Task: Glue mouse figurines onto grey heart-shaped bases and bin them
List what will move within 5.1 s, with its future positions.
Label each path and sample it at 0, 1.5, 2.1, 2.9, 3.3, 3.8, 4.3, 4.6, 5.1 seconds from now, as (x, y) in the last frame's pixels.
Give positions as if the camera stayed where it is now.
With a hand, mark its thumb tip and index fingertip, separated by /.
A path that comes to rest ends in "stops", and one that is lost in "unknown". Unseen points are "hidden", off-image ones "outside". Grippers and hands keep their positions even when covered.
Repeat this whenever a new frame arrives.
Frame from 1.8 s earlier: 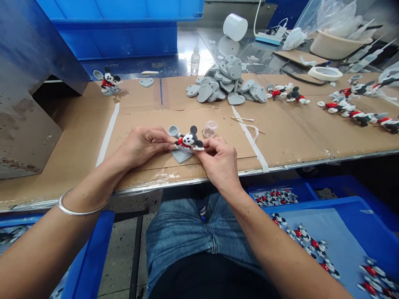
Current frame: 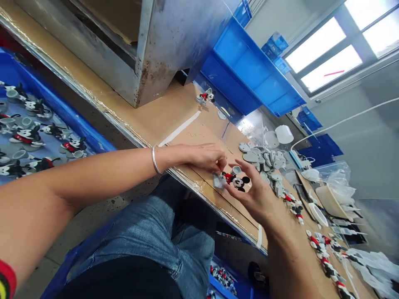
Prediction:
left hand: (217, 170)/(216, 172) (215, 194)/(216, 192) stops
right hand: (226, 179)/(232, 161) (220, 175)/(224, 173) (216, 174)/(224, 172) (217, 174)/(224, 171) (217, 175)/(224, 171) (218, 176)/(223, 173) (221, 176)/(224, 175) (221, 175)/(223, 175) (221, 177)/(227, 173)

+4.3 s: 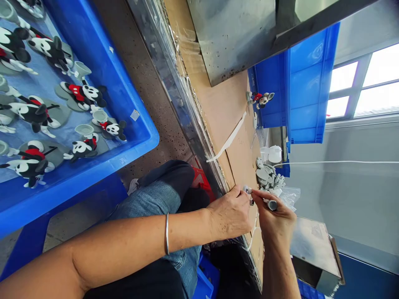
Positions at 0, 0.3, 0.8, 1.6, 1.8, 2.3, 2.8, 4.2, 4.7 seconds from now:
left hand: (247, 213)/(244, 208) (247, 213)/(244, 208) (247, 212)/(244, 208) (247, 211)/(245, 208) (247, 212)/(247, 206) (246, 212)/(245, 206) (246, 210)/(244, 205) (253, 189)/(247, 183) (253, 187)/(249, 187)
right hand: (254, 195)/(253, 192) (253, 193)/(252, 192) (252, 194)/(255, 190) (253, 194)/(252, 191) (254, 192)/(250, 191) (255, 191)/(248, 193) (254, 188)/(250, 192) (263, 203)/(280, 189) (259, 199)/(274, 191)

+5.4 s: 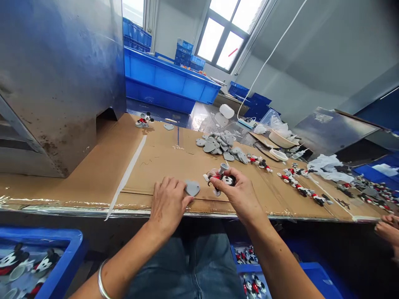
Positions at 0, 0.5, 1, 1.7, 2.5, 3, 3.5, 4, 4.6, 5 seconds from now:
mouse figurine with red shorts and grey cup: (223, 179) (231, 185) (233, 187) (237, 200) (238, 194) (232, 189) (222, 183) (205, 181) (172, 138) (173, 136)
grey heart-shaped base: (192, 189) (191, 188) (200, 197) (199, 198) (199, 200) (196, 191) (191, 186) stops
wooden cotton swab: hidden hidden hidden hidden hidden hidden hidden (244, 164) (235, 171) (236, 167)
left hand: (190, 197)/(187, 192) (177, 181)/(184, 183) (195, 208)/(194, 191) (190, 186)/(210, 198) (192, 197)/(201, 192) (190, 195)/(190, 189) (214, 190)/(210, 186) (200, 175)/(199, 177) (175, 141)/(168, 140) (176, 140)/(171, 139)
right hand: (210, 177)/(216, 177) (218, 182)/(221, 182) (224, 182)/(227, 182) (233, 191)/(231, 193) (233, 186)/(234, 187) (225, 181)/(227, 181) (215, 184)/(213, 176) (233, 175)/(226, 174) (237, 171)/(233, 172) (241, 169)/(237, 170)

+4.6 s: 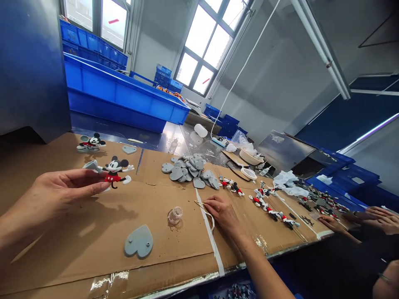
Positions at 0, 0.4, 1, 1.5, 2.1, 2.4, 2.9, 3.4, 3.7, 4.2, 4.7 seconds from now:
mouse figurine with red shorts and grey cup: (113, 172) (111, 172) (111, 173) (108, 172) (108, 172) (107, 172) (107, 172) (106, 173) (104, 173) (104, 173) (108, 173)
wooden cotton swab: (202, 205) (200, 205) (185, 212) (177, 223) (155, 245) (154, 245) (181, 213) (165, 227) (134, 243) (133, 242) (195, 211)
left hand: (112, 180)/(110, 174) (112, 179)/(111, 174) (109, 182)/(108, 173) (109, 183)/(109, 175) (108, 184)/(107, 175) (109, 184)/(108, 175) (108, 183)/(107, 175) (107, 185)/(106, 176) (105, 185)/(106, 176) (103, 187)/(104, 178) (108, 184)/(108, 175)
right hand: (204, 203)/(201, 204) (206, 205)/(202, 206) (196, 212)/(190, 214) (191, 225)/(186, 225) (172, 244)/(165, 247) (172, 244)/(164, 247) (193, 216)/(190, 218) (179, 230)/(176, 230) (152, 241)/(146, 246) (152, 239)/(145, 246) (205, 215)/(206, 217)

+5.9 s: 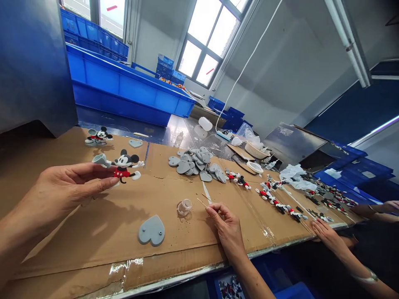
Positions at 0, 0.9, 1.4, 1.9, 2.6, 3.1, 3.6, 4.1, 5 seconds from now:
mouse figurine with red shorts and grey cup: (122, 167) hidden hidden (124, 171) (158, 218) (164, 223) (160, 221) (158, 226) (160, 222)
wooden cotton swab: (203, 203) (210, 200) stops
right hand: (208, 206)/(207, 212) (217, 196)/(217, 200) (213, 194)/(215, 198) (228, 194)/(222, 193) (162, 233)/(161, 226) (163, 232)/(166, 221) (165, 229)/(168, 223) (165, 231)/(166, 228) (163, 230)/(165, 222)

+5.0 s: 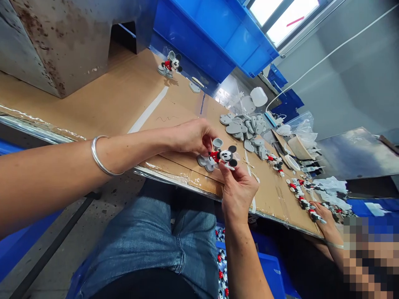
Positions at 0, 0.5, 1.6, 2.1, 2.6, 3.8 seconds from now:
mouse figurine with red shorts and grey cup: (221, 155) (220, 156) (215, 160) (212, 158) (206, 156) (213, 163)
left hand: (211, 156)/(215, 157) (208, 156)/(215, 155) (201, 156)/(206, 158) (199, 155)/(205, 157) (203, 154)/(210, 149) (202, 151)/(217, 151)
right hand: (221, 162)/(220, 160) (218, 160)/(217, 159) (216, 165)/(211, 164) (212, 163)/(210, 164) (210, 162)/(209, 160) unknown

